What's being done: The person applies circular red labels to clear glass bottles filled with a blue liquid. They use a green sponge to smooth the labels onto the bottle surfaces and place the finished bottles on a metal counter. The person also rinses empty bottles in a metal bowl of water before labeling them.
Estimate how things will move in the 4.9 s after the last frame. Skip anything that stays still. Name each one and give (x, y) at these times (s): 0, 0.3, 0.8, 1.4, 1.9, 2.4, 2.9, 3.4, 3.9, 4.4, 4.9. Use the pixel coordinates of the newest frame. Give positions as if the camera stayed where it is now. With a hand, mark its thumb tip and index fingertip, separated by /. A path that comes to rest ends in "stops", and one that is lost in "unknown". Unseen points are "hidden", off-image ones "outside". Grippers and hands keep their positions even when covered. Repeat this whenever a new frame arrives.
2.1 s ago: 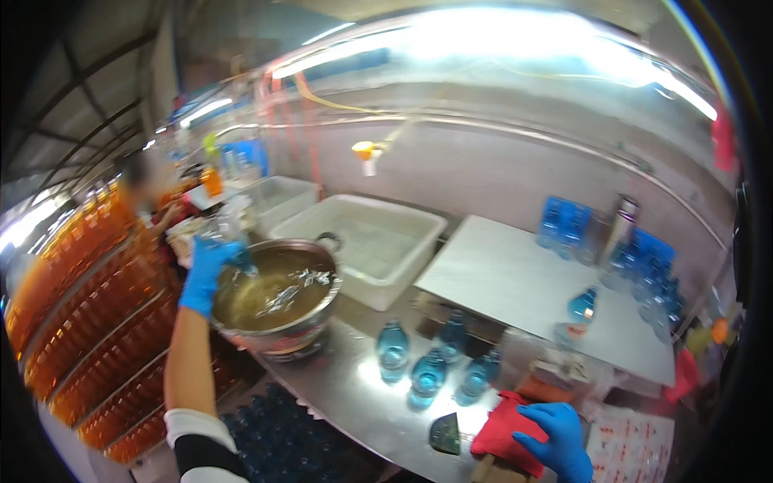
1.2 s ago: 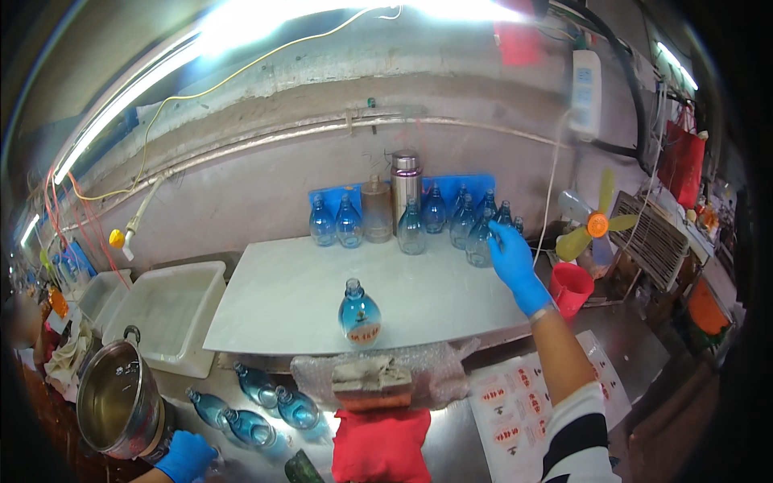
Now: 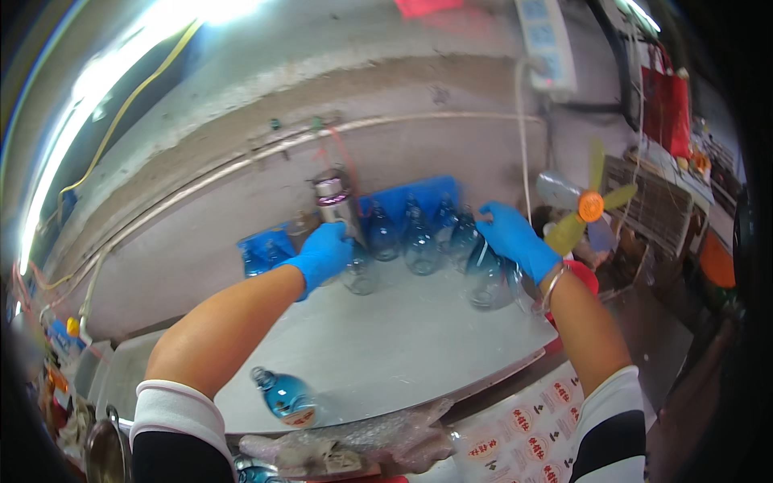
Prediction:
bunch of three blue glass bottles: (490, 268) (490, 262) (479, 264) (431, 267) (84, 395) (118, 453) (129, 461) (107, 475) hidden hidden hidden
pair of blue glass bottles: (367, 260) (374, 259) (397, 263) (153, 272) hidden (124, 474) (125, 471) (102, 459) hidden hidden hidden
pair of blue glass bottles: (266, 260) (266, 260) (266, 260) (266, 260) (266, 260) (266, 260) (266, 260) (266, 260) (266, 260) (266, 260) (280, 272)
bunch of three blue glass bottles: hidden hidden hidden hidden hidden (410, 226) (410, 226) (410, 226) (410, 226) (410, 226) (434, 226)
left hand: (342, 237)/(339, 235) (358, 223)/(357, 217) (426, 213)/(414, 212) (184, 166)/(175, 165) unknown
right hand: (479, 223)/(485, 213) (471, 217)/(482, 226) (461, 221)/(464, 219) (405, 200)/(405, 187) (36, 356)/(49, 354) (90, 438)/(93, 432) (103, 448)/(106, 446) unknown

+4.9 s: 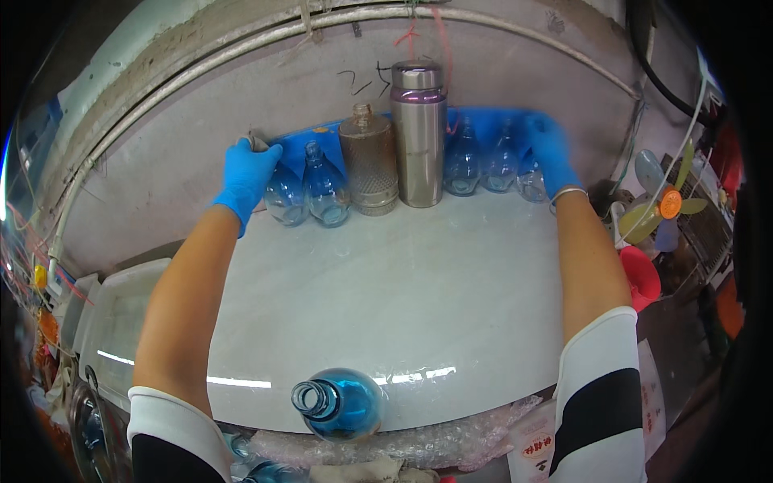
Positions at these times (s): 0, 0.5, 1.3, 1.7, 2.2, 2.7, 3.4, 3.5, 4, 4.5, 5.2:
pair of blue glass bottles: (304, 190) (299, 203) (51, 351) hidden (85, 432) (86, 436) hidden hidden hidden hidden hidden
bunch of three blue glass bottles: (500, 164) (504, 164) (490, 181) (566, 168) (681, 401) (72, 430) (109, 446) (107, 442) (105, 446) hidden hidden
left hand: (274, 146)/(268, 150) (329, 146)/(324, 143) (58, 222)/(61, 217) unknown
right hand: (527, 118)/(528, 113) (495, 122)/(506, 119) (493, 133)/(488, 115) (569, 115)/(565, 101) unknown

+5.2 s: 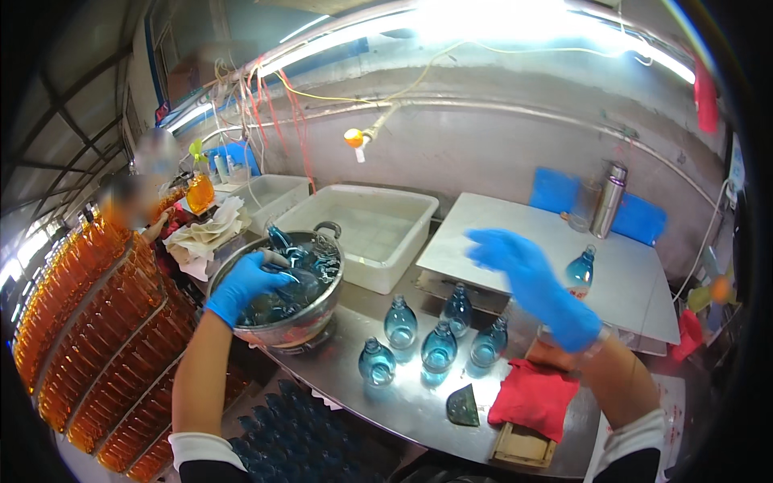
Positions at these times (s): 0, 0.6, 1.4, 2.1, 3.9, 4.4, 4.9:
blue glass bottle: (488, 344) (488, 344) (488, 344) (487, 348) (565, 360) stops
dark green scraper: (463, 406) (463, 406) (568, 411) (630, 457) hidden hidden hidden
red plastic cup: (688, 334) (688, 334) (688, 334) (688, 334) (699, 332) (685, 335) (462, 219)
left hand: (287, 280)/(288, 267) (283, 250)/(285, 244) (472, 361)/(474, 341) (489, 352)/(483, 327) (576, 356)/(575, 344) (684, 330)/(685, 330) (481, 256)/(459, 215)
right hand: (491, 243)/(473, 237) (567, 419)/(567, 409) (571, 400)/(567, 398) (651, 426)/(638, 431) (694, 354)/(699, 348) (702, 365)/(710, 342) (634, 331)/(637, 317)

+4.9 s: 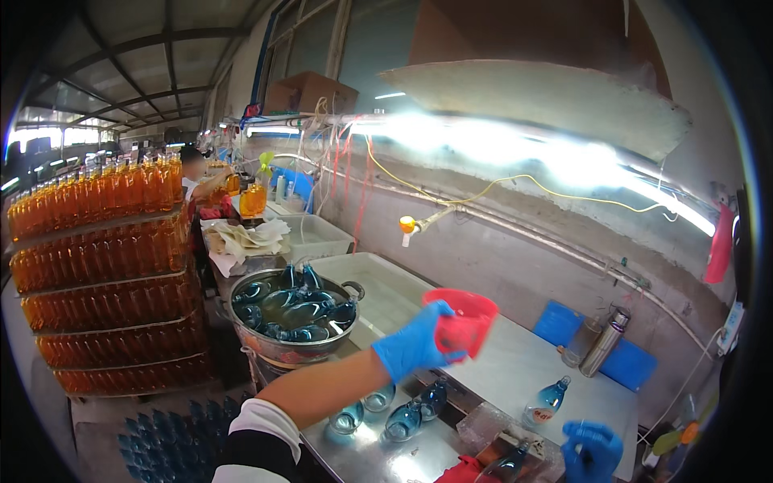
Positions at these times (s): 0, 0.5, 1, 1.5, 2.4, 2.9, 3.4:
red plastic cup: (460, 322) (374, 303) (379, 310) (418, 286) (628, 417) (653, 475) outside
left hand: (464, 356)/(459, 319) (384, 291)/(374, 295) (378, 301)/(367, 302) (417, 296)/(409, 284) (601, 434)/(616, 414) (641, 474)/(643, 472) outside
right hand: (568, 444)/(572, 433) outside outside outside unknown

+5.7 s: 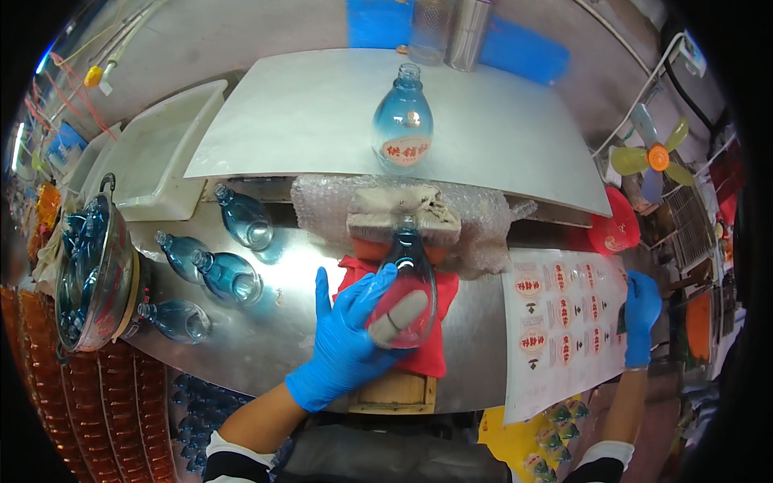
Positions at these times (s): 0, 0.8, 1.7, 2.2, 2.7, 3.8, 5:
dark green scraper: (622, 319) (471, 350) (428, 386) (454, 376) (447, 375) (463, 361) (391, 372)
round red and white label: hidden (419, 305) (405, 304) (404, 300) (407, 291) (408, 291) (426, 296)
left hand: (407, 343)/(394, 274) (405, 352)/(382, 253) (407, 260)/(415, 254) (362, 267)/(389, 251) (387, 305)/(381, 253) (392, 323)/(384, 253) (407, 342)/(360, 255)
right hand: (632, 281)/(634, 275) (428, 293)/(427, 284) (405, 334)/(435, 327) (441, 313)/(436, 323) (429, 316)/(437, 317) (463, 297)/(452, 308) (402, 394)/(388, 376)

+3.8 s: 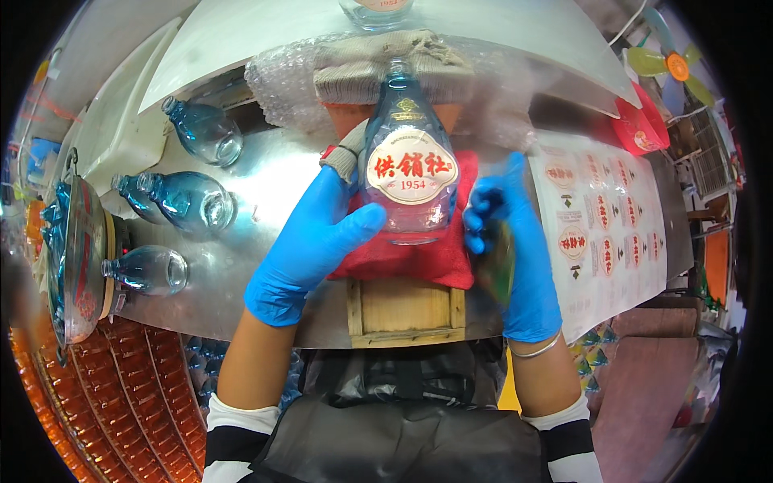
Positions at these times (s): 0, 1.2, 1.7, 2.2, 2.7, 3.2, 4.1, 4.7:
dark green scraper: (498, 268) (402, 289) (406, 298) (464, 243) (431, 256) (438, 266) (414, 60) (514, 220)
round red and white label: (412, 167) (439, 174) (420, 186) (416, 186) (413, 190) (416, 187) (423, 198) (419, 190)
left hand: (394, 210)/(374, 127) (421, 242)/(342, 132) (406, 250)/(351, 144) (377, 172)/(375, 126) (419, 111)/(431, 131) (398, 94)/(430, 117) (387, 174)/(385, 139) (376, 169)/(381, 132)
right hand: (489, 179)/(476, 195) (421, 320)/(397, 294) (434, 311)/(403, 313) (489, 270)/(465, 267) (464, 277)/(428, 282) (468, 286)/(438, 295) (420, 83)/(409, 43) (490, 143)/(492, 166)

